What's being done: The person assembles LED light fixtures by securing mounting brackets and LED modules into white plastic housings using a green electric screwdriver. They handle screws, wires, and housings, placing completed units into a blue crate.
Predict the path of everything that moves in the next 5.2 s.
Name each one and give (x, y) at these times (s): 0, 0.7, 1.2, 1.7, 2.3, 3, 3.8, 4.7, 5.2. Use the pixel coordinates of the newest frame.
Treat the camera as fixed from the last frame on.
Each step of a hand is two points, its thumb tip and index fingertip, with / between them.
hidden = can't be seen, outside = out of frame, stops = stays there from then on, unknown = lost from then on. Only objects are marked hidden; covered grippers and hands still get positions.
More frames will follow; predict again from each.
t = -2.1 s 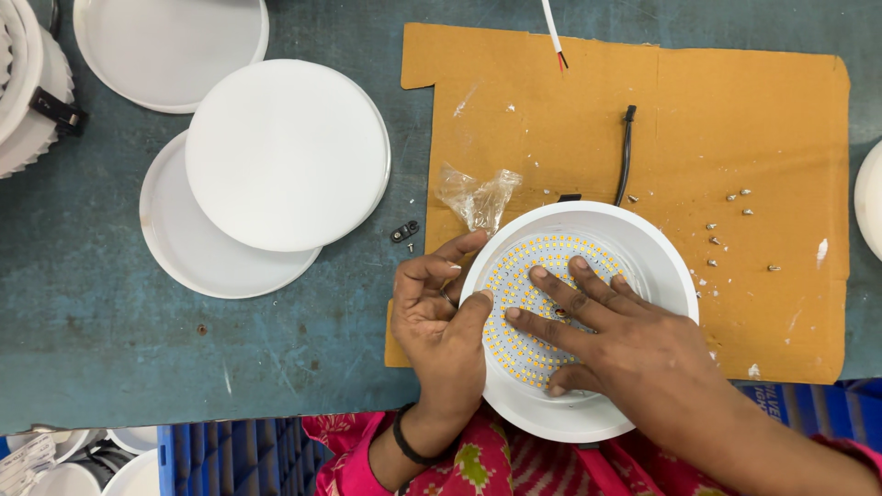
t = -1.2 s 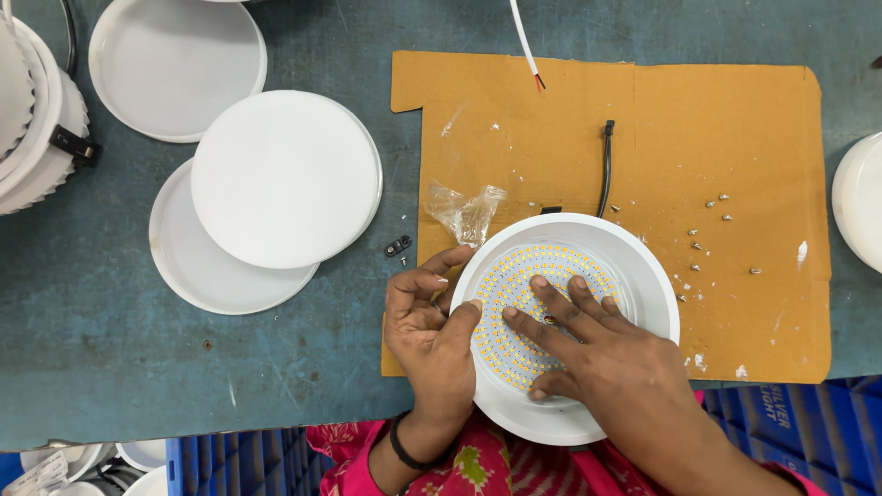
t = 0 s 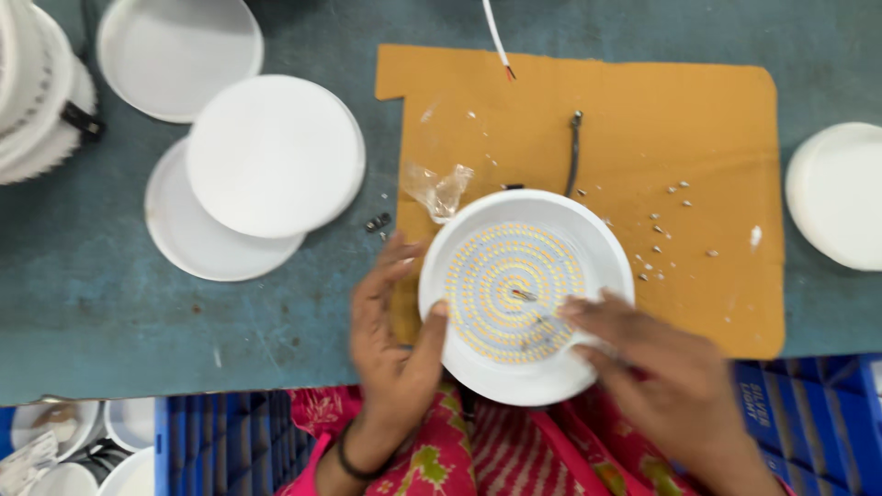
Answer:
yellow-brown cardboard sheet: (588, 201) (588, 201) (588, 201) (574, 212) (596, 229) stops
left hand: (443, 304)/(413, 265) (513, 357)/(511, 325) (519, 407)/(505, 340) (529, 418)/(507, 332) (515, 436)/(476, 309) (464, 284)/(444, 232) (458, 294)/(422, 250) (458, 300)/(418, 262) (463, 296)/(422, 261)
right hand: (577, 349)/(573, 313) (665, 299)/(657, 292) (702, 282)/(693, 243) (749, 342)/(728, 309) (582, 325)/(531, 275) (571, 341)/(475, 339) (553, 354)/(473, 313) (539, 364)/(463, 300) (531, 365)/(469, 295)

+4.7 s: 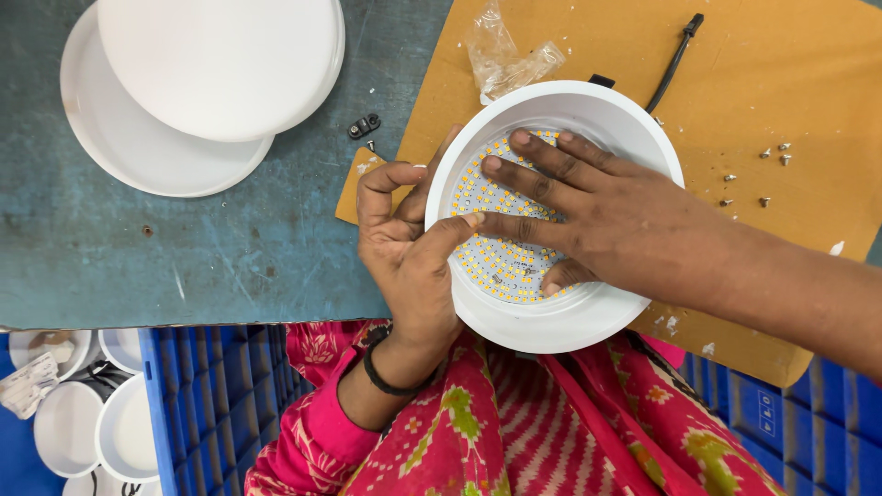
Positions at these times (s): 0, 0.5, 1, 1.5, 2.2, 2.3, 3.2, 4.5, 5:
white round housing with LED board: (554, 216) (558, 217) (554, 215) (553, 218) (558, 220) (555, 220) (555, 218) (564, 228) (559, 236)
left hand: (464, 222)/(415, 174) (469, 217)/(420, 173) (469, 217)/(425, 173) (471, 217)/(427, 172) (469, 227)/(441, 181) (470, 230)/(442, 186) (467, 231)/(428, 203) (502, 284)/(488, 237) (632, 355)/(589, 238)
right hand: (555, 297)/(469, 223) (545, 299)/(477, 217) (536, 294)/(480, 206) (528, 292)/(479, 196) (559, 290)/(476, 221) (556, 291)/(473, 226) (557, 292)/(474, 223) (739, 239)/(729, 234) (634, 250)/(680, 171)

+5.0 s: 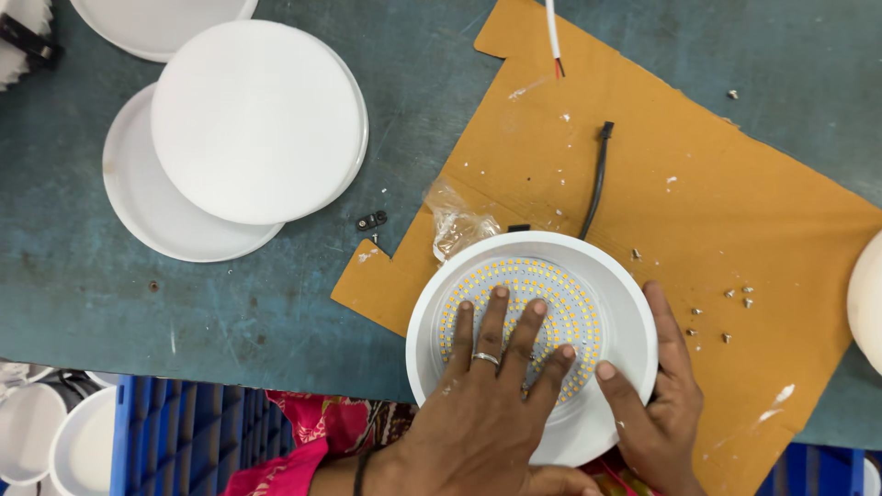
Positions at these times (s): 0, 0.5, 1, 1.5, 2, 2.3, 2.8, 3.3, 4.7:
white round housing with LED board: (532, 347) (537, 356) (535, 349) (531, 334) (523, 375) (523, 375) (523, 375) (523, 375) (519, 369)
yellow-brown cardboard sheet: (627, 259) (627, 259) (627, 259) (627, 259) (621, 274) (620, 255) (590, 227) (585, 239) (585, 239)
left hand: (585, 476)/(560, 350) (549, 410)/(558, 355) (581, 489)/(562, 351) (575, 475)/(564, 338) (385, 273)/(376, 222) (376, 253)/(356, 189) (381, 325)/(332, 277) (311, 289)/(265, 242) (441, 335)/(440, 271)
right hand: (602, 364)/(652, 295) (615, 378)/(660, 306) (612, 372)/(659, 291) (616, 341)/(675, 263) (808, 430)/(836, 416) (762, 422)/(797, 403) (779, 339)/(787, 326) (778, 348)/(773, 351) (535, 427)/(475, 387)

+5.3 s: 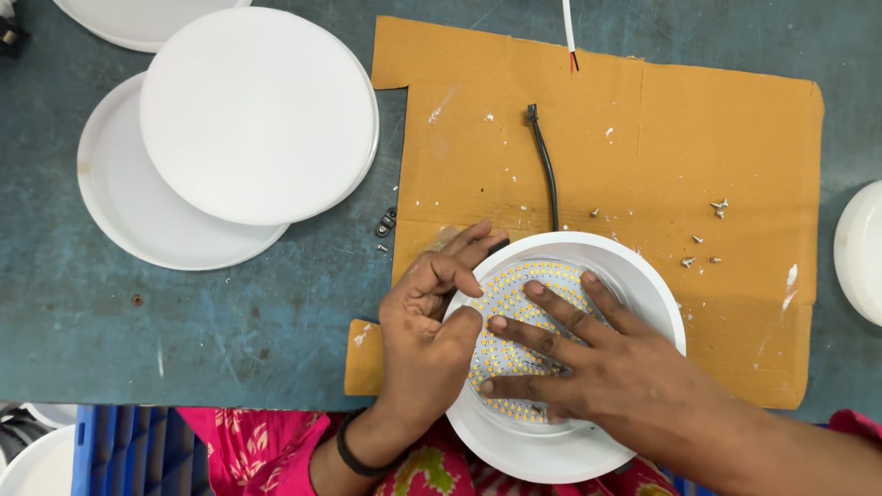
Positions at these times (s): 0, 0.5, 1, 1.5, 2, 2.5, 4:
white round housing with LED board: (562, 357) (562, 359) (556, 362) (549, 362) (541, 363) (543, 363) (562, 347)
left hand: (467, 317)/(472, 293) (466, 319)/(453, 308) (462, 320)/(441, 316) (452, 318)/(431, 318) (448, 320)/(422, 321) (445, 324)/(429, 318) (375, 235)/(360, 224)
right hand: (548, 407)/(486, 390) (547, 402)/(480, 382) (538, 403)/(481, 371) (519, 399)/(469, 360) (514, 401)/(462, 353) (516, 407)/(462, 367) (761, 336)/(778, 339)

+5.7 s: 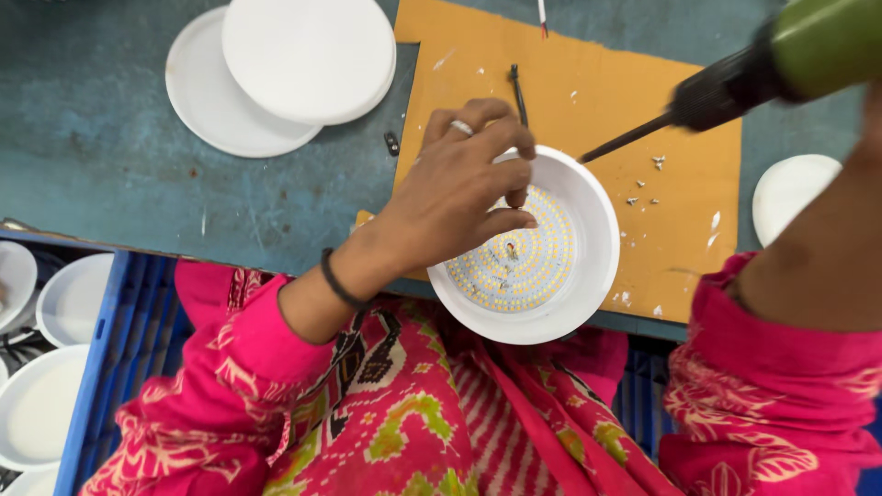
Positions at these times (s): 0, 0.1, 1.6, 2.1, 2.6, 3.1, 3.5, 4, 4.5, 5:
white round housing with LED board: (524, 245) (524, 245) (523, 246) (523, 246) (521, 240) (512, 234) stops
green electric screwdriver: hidden (758, 100) (759, 15) (769, 21) (763, 226) (798, 282) (772, 290) (766, 279) (759, 240) (765, 238)
left hand: (528, 228)/(507, 204) (526, 229)/(508, 209) (520, 224)/(525, 184) (521, 220)/(537, 177) (495, 264)/(485, 264) (541, 269)/(535, 253) (545, 285)/(538, 268) (542, 283)/(550, 265) (534, 293)/(552, 255) (518, 274)/(541, 245)

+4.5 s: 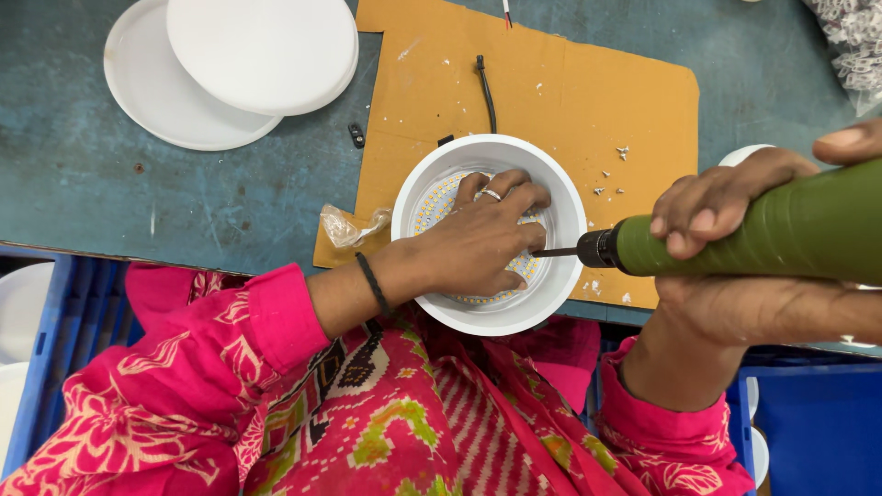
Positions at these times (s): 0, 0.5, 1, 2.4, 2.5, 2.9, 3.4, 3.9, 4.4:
white round housing with LED board: (489, 234) (488, 234) (496, 235) (500, 242) (499, 241) (498, 241) (500, 244) (507, 244) (508, 244)
green electric screwdriver: (730, 230) (737, 228) (734, 199) (773, 282) (770, 279) (786, 273) (783, 254) (745, 87) (741, 74)
left hand: (514, 290)/(531, 251) (498, 271)/(521, 240) (513, 299)/(517, 253) (539, 257)/(527, 258) (537, 254)/(528, 254) (525, 258)/(515, 257) (534, 285)/(531, 260) (532, 317)/(534, 288) (530, 314)/(534, 286)
right hand: outside/(744, 216) outside/(777, 168) outside/(748, 166) outside/(826, 299) outside/(822, 297) outside/(834, 278) outside/(854, 243) outside/(760, 48) outside/(739, 33)

